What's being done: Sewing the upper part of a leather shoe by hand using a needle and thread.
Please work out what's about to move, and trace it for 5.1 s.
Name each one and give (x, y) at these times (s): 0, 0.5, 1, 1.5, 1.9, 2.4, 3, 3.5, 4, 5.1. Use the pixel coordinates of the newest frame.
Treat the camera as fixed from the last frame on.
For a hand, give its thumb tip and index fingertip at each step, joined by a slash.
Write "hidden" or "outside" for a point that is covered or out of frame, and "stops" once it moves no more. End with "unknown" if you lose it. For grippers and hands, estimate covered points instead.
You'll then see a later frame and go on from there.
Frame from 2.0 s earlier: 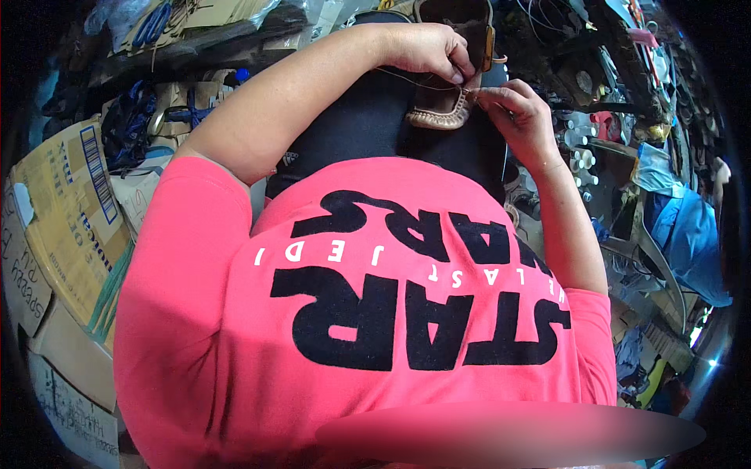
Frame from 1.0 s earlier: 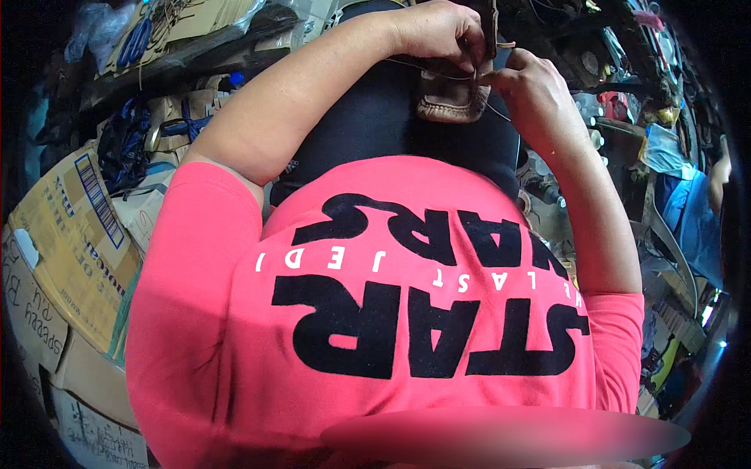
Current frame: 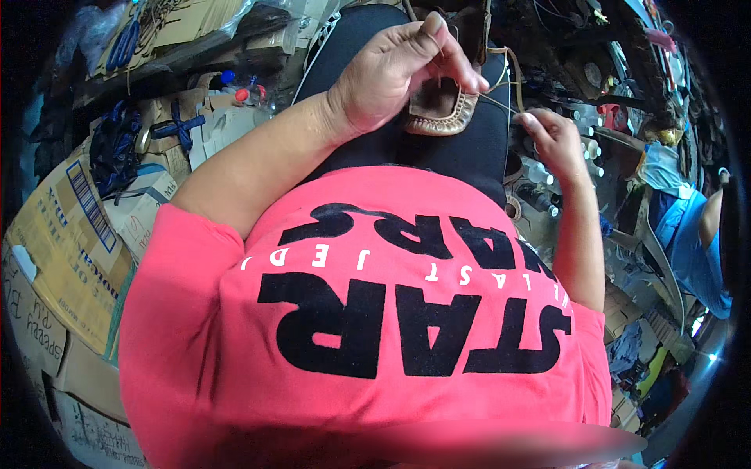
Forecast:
tan sewing thread: (483, 93) (460, 93) (491, 103) (483, 95) (487, 112) (386, 77) (444, 76) (433, 74) (448, 76) (469, 87)
steel sewing needle: (502, 106) (516, 125) (516, 127) (517, 130) (517, 133) (497, 92) (482, 93) (486, 87) (477, 92) (480, 88)
steel sewing needle: (413, 67) (376, 60) hidden hidden hidden hidden hidden hidden (418, 64) (464, 83)
left hand: (451, 59)/(480, 61) outside/(367, 17) (468, 72)/(467, 27) (479, 87)/(492, 51) (476, 82)/(482, 44) (252, 66)/(253, 41) (481, 75)/(495, 61) (465, 81)/(486, 71) (405, 62)/(427, 60) (434, 74)/(455, 76)
right hand: (523, 115)/(522, 118) (515, 131)/(518, 144) (549, 85)/(557, 65) (482, 111)/(492, 110) (522, 155)/(539, 165) (517, 116)/(500, 94) (502, 112)/(492, 97) (500, 104)/(490, 90) (493, 113)/(484, 98) (497, 99)/(480, 86)

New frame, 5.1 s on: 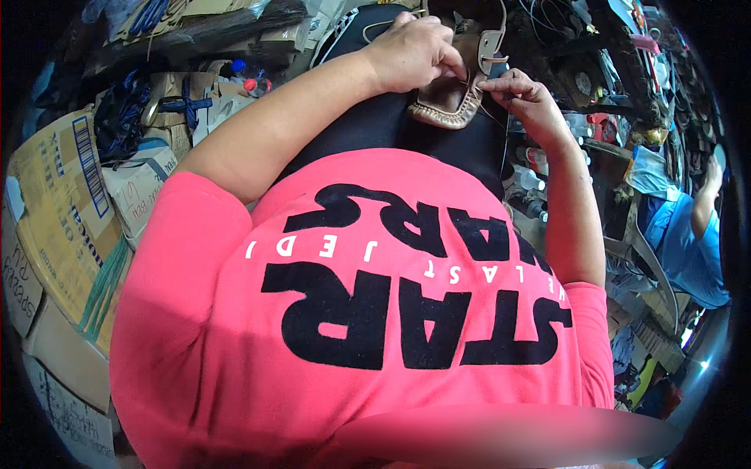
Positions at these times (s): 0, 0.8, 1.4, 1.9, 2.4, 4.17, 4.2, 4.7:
brown leather shoe: (456, 66) (457, 64) (459, 62) (456, 55) (464, 37) (456, 70) stops
tan sewing thread: (469, 84) (479, 103) (494, 89) (471, 85) hidden hidden hidden hidden
steel sewing needle: (479, 86) (472, 88) (516, 80) hidden hidden hidden hidden hidden
left hand: (438, 70)/(457, 74) (454, 77)/(453, 70) (456, 79)/(456, 76) (438, 72)/(444, 73) (500, 114)/(488, 119) (450, 84)/(466, 81) (449, 84)/(465, 80) (466, 68)/(476, 56)
right hand: (494, 97)/(479, 84) (476, 91)/(479, 89) (525, 82)/(531, 79) (493, 91)/(486, 82) (527, 40)/(508, 44) (492, 98)/(481, 93) (488, 97)/(479, 93) (482, 85)/(476, 80)

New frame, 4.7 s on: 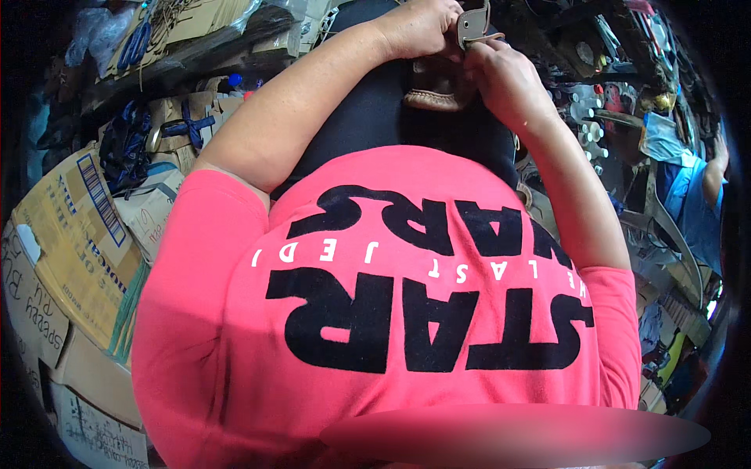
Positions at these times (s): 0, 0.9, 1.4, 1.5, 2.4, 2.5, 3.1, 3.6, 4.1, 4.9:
tan sewing thread: hidden (460, 64) (440, 56) (488, 76) (486, 91) (490, 89) (446, 76) (440, 75) (433, 69) (468, 73)
steel sewing needle: hidden (501, 87) (523, 111) (520, 111) (501, 105) (517, 109) (491, 74) (488, 69) (473, 67) (476, 66)
left hand: (459, 52)/(467, 39) outside/(375, 17) outside/(349, 8) (405, 24)/(406, 2) (474, 70)/(479, 23) (469, 64)/(475, 20) (474, 58)/(472, 47) (458, 57)/(475, 54) outside (428, 59)/(439, 55)
right hand: (479, 68)/(472, 63) (507, 93)/(515, 99) (567, 110)/(541, 92) (577, 85)/(565, 73) (505, 114)/(518, 117) (524, 127)/(536, 137) (511, 92)/(496, 77) (504, 82)/(492, 72) (487, 79)/(475, 66) (501, 82)/(480, 67)

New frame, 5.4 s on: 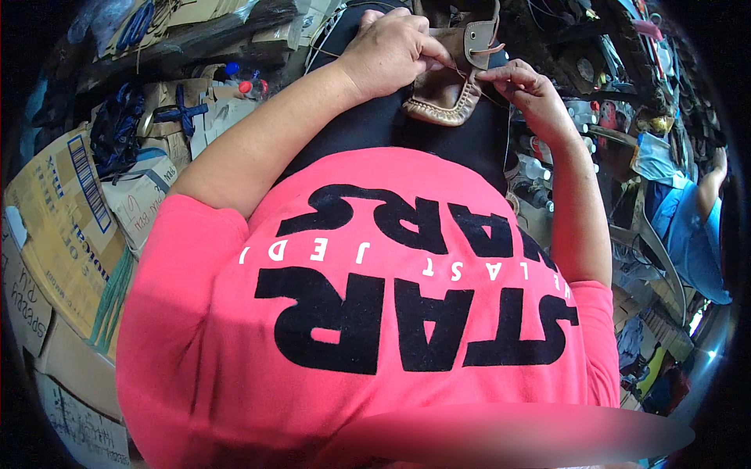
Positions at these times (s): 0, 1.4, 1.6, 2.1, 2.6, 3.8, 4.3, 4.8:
tan sewing thread: (475, 87) (456, 73) (462, 75) (494, 80) (482, 75) (461, 79) (479, 100) (460, 74)
steel sewing needle: (478, 75) (484, 81) (486, 87) (509, 69) (542, 71) (480, 74) (475, 81) (495, 85)
steel sewing needle: (460, 73) (448, 70) (450, 70) (433, 56) (408, 36) hidden (466, 76) (427, 80)
left hand: (431, 62)/(442, 59) (436, 69)/(436, 60) (437, 66)/(440, 58) (442, 72)/(446, 69) (386, 31)/(381, 32) (466, 77)/(472, 55) (454, 78)/(468, 76) (457, 56)/(465, 50)
right hand: (498, 86)/(479, 76) (492, 86)/(493, 82) (494, 94)/(497, 90) (521, 69)/(524, 61) (562, 79)/(552, 76) (488, 87)/(483, 77) (501, 94)/(479, 79) (495, 82)/(481, 78)

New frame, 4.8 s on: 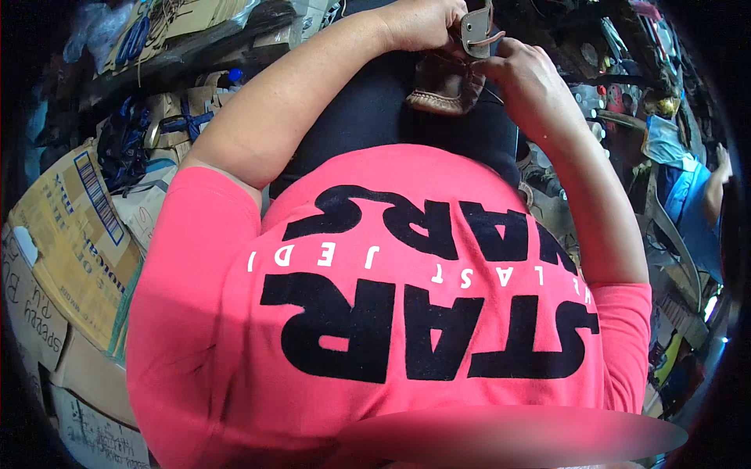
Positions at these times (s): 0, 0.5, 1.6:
steel sewing needle: (502, 76) (521, 81) (525, 114)
steel sewing needle: (433, 74) (389, 85) (360, 40)
left hand: (462, 48)/(470, 42) (389, 106)/(398, 78) outside/(313, 27)
right hand: (502, 73)/(488, 69) (536, 85)/(524, 90) (533, 119)/(544, 128)

